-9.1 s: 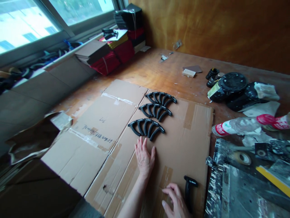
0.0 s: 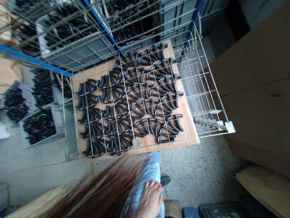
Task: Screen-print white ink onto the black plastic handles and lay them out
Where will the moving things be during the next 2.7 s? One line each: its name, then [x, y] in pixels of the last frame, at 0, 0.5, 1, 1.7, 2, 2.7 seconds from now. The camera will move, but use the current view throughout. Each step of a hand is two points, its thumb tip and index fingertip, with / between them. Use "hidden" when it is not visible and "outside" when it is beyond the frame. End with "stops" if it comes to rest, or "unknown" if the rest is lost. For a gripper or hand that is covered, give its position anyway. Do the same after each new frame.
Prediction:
left hand: [162, 197]/[164, 194] [161, 195]/[164, 194] [166, 211]/[167, 207] unknown

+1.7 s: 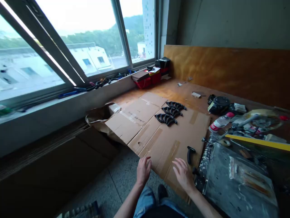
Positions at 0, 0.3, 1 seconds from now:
black plastic T-shaped handle: [190, 154] [190, 154] [185, 151]
left hand: [149, 161]/[151, 159] [158, 149]/[160, 147] [165, 124]/[160, 119]
right hand: [176, 167]/[172, 163] [185, 160]/[184, 156] [182, 156]/[181, 154]

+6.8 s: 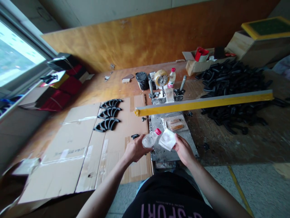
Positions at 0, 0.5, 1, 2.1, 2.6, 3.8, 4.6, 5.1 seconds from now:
black plastic T-shaped handle: [135, 137] [135, 137] [135, 137] [125, 152] [124, 153] [129, 144] [137, 134] hidden
clear plastic bottle with red cap: [150, 139] [149, 112] [147, 94] stops
folded white wiping cloth: [168, 140] [177, 150] [181, 153] [131, 142] [140, 145] [143, 146] [197, 118] [185, 102]
right hand: [176, 134]/[170, 134] [180, 143]/[178, 143] [181, 145]/[181, 146] [128, 145]/[122, 145] [136, 154]/[129, 152] [137, 142]/[137, 142] [207, 115]/[206, 114] [222, 106]/[215, 104]

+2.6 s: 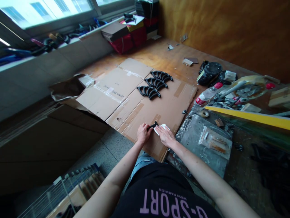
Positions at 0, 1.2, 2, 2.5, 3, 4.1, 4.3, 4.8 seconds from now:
black plastic T-shaped handle: [153, 126] [162, 123] [174, 121] hidden hidden hidden hidden hidden
folded white wiping cloth: [161, 128] [167, 133] [240, 155] [241, 130] stops
bunch of unprinted black plastic handles: outside outside outside outside outside [287, 179] outside outside
left hand: [152, 128]/[150, 128] [160, 124]/[156, 125] [169, 121]/[164, 121] unknown
right hand: [160, 134]/[155, 128] [175, 129]/[173, 128] [275, 170]/[269, 166] outside outside outside outside outside

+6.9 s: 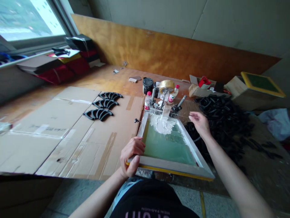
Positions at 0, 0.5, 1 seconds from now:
hinged printing screen with yellow-taped metal frame: [169, 144] [163, 148] [161, 145]
left hand: [139, 156]/[143, 156] [137, 163]/[143, 162] [135, 162]/[142, 161]
right hand: [188, 117]/[188, 113] [162, 123]/[164, 120] [165, 122]/[167, 118]

